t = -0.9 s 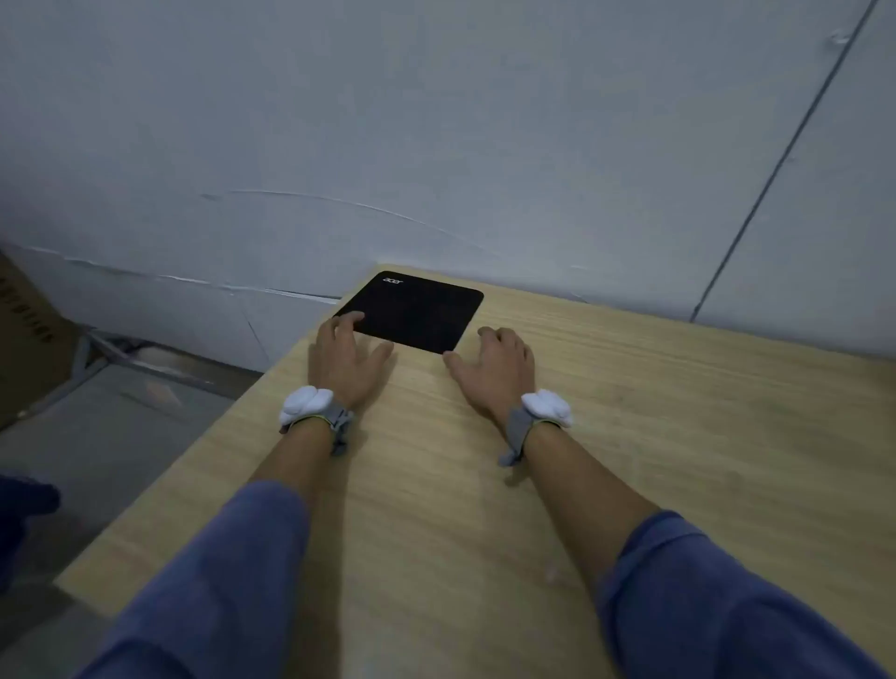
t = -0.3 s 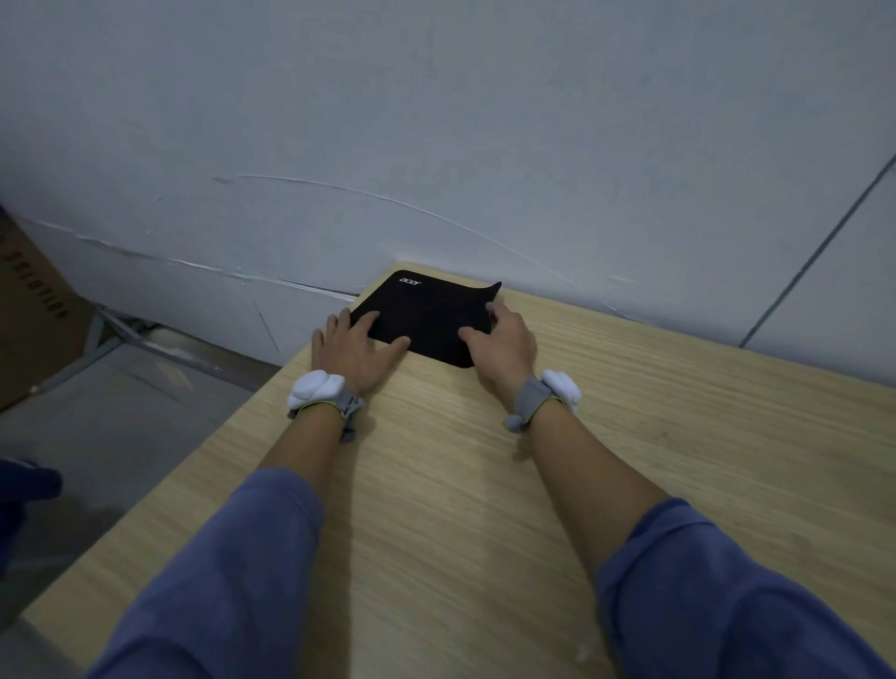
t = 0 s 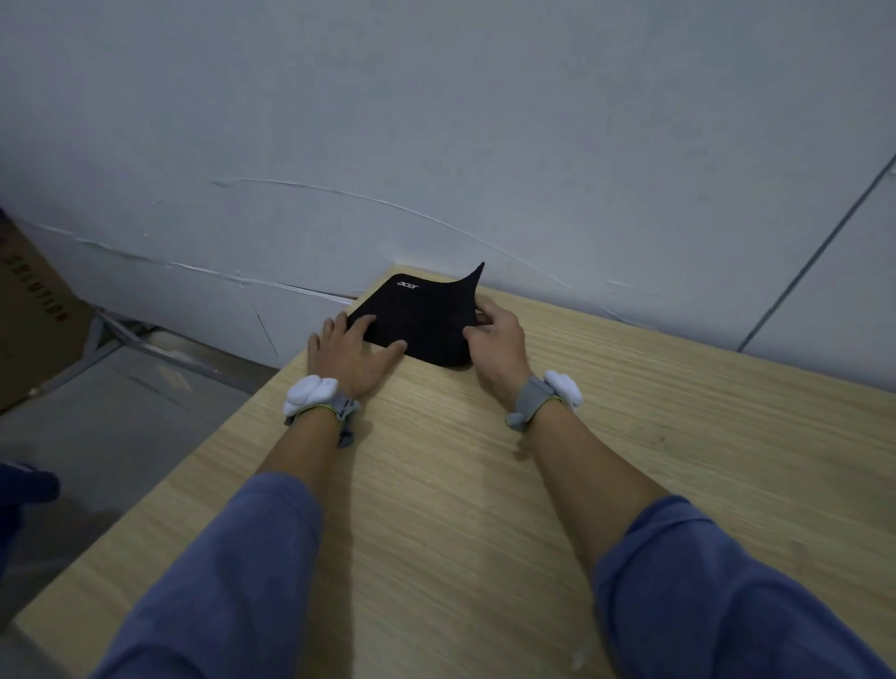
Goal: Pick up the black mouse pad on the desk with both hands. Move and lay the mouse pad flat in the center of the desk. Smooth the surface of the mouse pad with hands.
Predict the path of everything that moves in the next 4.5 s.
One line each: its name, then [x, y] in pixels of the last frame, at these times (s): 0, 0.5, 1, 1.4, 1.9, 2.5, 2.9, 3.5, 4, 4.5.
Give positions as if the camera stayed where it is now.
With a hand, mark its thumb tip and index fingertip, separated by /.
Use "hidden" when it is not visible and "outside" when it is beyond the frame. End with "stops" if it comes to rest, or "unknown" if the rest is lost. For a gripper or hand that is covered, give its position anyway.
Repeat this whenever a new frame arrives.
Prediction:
black Acer mouse pad: [424, 318] [426, 308] [450, 305] [501, 351] [678, 462] outside outside outside outside outside
left hand: [402, 341]/[372, 318] [401, 335]/[376, 321] [364, 307]/[368, 319] [381, 338]/[399, 363] [538, 404]/[544, 445] [861, 565]/[846, 581] outside outside outside outside
right hand: [472, 336]/[467, 300] [475, 339]/[468, 308] [500, 350]/[498, 321] [570, 406]/[571, 370] [772, 558]/[765, 496] outside outside unknown

